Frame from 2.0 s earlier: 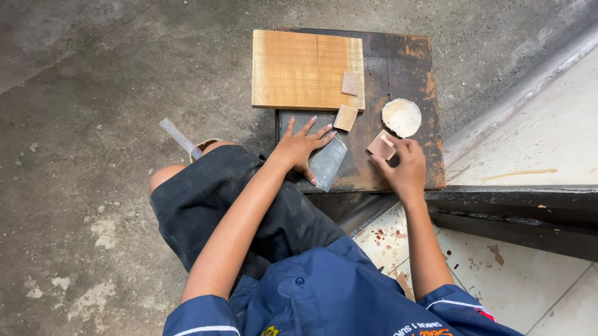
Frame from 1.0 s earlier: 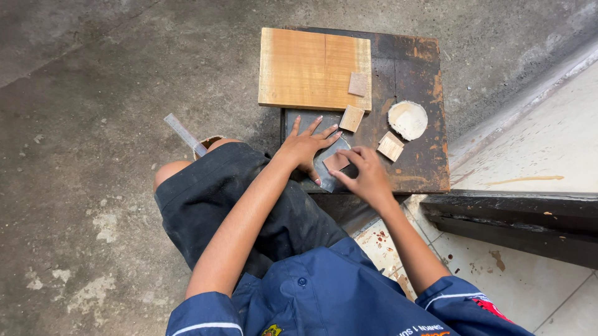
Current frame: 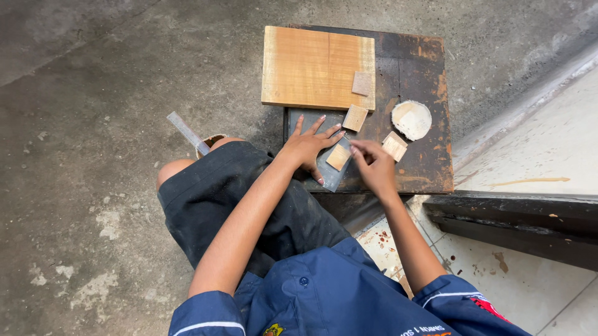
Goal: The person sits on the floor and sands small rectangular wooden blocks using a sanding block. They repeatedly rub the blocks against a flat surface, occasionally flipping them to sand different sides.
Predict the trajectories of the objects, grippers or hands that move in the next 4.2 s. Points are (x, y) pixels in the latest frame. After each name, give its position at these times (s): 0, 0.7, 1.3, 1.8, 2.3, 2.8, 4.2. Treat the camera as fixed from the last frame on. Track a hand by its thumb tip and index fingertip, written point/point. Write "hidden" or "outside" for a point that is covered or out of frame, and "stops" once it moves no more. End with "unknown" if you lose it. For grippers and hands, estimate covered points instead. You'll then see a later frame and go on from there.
small wooden block with tan and brown faces: (338, 158) (338, 158) (338, 158) (338, 158) (338, 158) (335, 161) (330, 169)
thick pale rectangular wooden block: (355, 118) (359, 121) (343, 154) (341, 155) (387, 123) stops
right hand: (351, 150)/(350, 142) (354, 131)/(358, 111) (337, 168)/(339, 154) (335, 166)/(337, 150) (347, 152)/(352, 139) (333, 174)/(329, 162) (328, 181)/(324, 172)

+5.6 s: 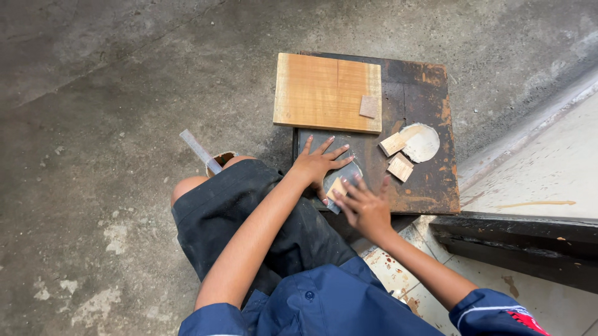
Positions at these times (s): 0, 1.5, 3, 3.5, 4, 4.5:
small wooden block with tan and brown faces: (337, 190) (338, 190) (351, 173) (352, 172) (352, 174) (348, 178)
right hand: (337, 201)/(333, 194) (339, 204)/(332, 195) (349, 184)/(347, 178) (352, 184)/(350, 176) (352, 186)/(348, 178) (350, 189)/(345, 185)

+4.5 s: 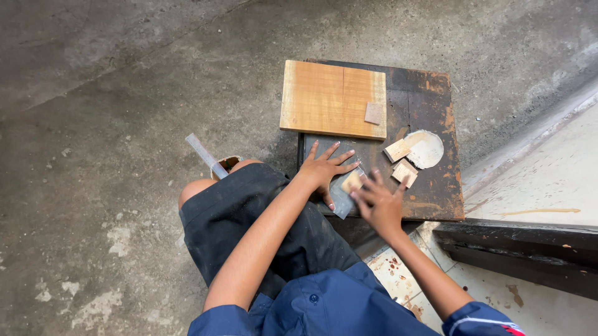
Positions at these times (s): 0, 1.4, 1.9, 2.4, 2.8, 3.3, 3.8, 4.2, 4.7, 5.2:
small wooden block with tan and brown faces: (352, 183) (360, 183) (381, 179) (376, 176) (384, 116) stops
small wooden block with cream and brown faces: (405, 173) (405, 173) (405, 173) (405, 173) (404, 173) (404, 173) (402, 173) (405, 175) (360, 182) (342, 199)
right hand: (354, 194)/(349, 189) (359, 195)/(356, 180) (399, 186)/(385, 178) (395, 181)/(378, 174) (378, 129)/(387, 108) (396, 186)/(416, 161) (396, 182)/(404, 167) (416, 178)/(408, 166) (362, 196)/(363, 181) (344, 206)/(341, 194)

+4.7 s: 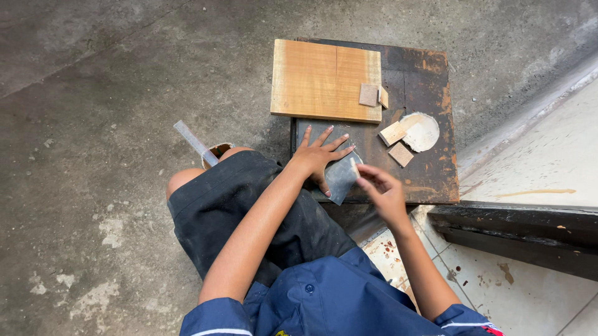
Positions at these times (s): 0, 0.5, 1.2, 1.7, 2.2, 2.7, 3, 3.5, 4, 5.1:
small wooden block with cream and brown faces: (355, 168) (336, 186) (338, 175) (342, 170) (341, 173) (336, 178) (345, 168) (341, 171) (338, 175) (343, 168)
right hand: (356, 182)/(358, 167) (339, 193)/(336, 181) (339, 184)/(335, 179) (345, 180)/(342, 172) (341, 183)/(339, 177) (340, 190)/(336, 182) (346, 179)/(343, 173) (342, 182)/(340, 176) (341, 186)/(338, 181) (346, 181)/(341, 173)

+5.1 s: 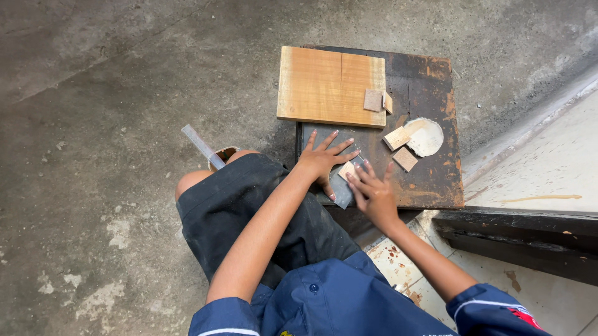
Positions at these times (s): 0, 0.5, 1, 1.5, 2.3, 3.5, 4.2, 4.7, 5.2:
small wooden block with cream and brown faces: (348, 172) (349, 171) (349, 171) (350, 170) (350, 170) (342, 185) (341, 182) (344, 180) (347, 176)
right hand: (351, 185)/(346, 176) (352, 184)/(348, 175) (353, 184)/(348, 175) (355, 184)/(349, 175) (354, 184)/(349, 176) (349, 196)/(343, 190) (347, 197)/(339, 191) (347, 195)/(341, 188) (351, 192)/(344, 185)

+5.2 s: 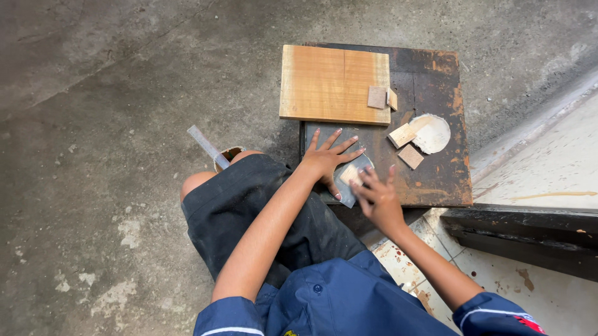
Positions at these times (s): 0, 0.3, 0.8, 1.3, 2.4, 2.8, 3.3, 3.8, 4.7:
small wooden block with cream and brown faces: (350, 175) (345, 182) (346, 180) (350, 177) (345, 184) (358, 168) (359, 166) (358, 168) (343, 182)
right hand: (354, 191)/(347, 184) (350, 198)/(343, 190) (350, 197)/(345, 190) (354, 192)/(348, 187) (350, 200)/(343, 193) (360, 184)/(356, 177) (361, 180)/(357, 172) (361, 182)/(357, 175) (348, 198)/(341, 191)

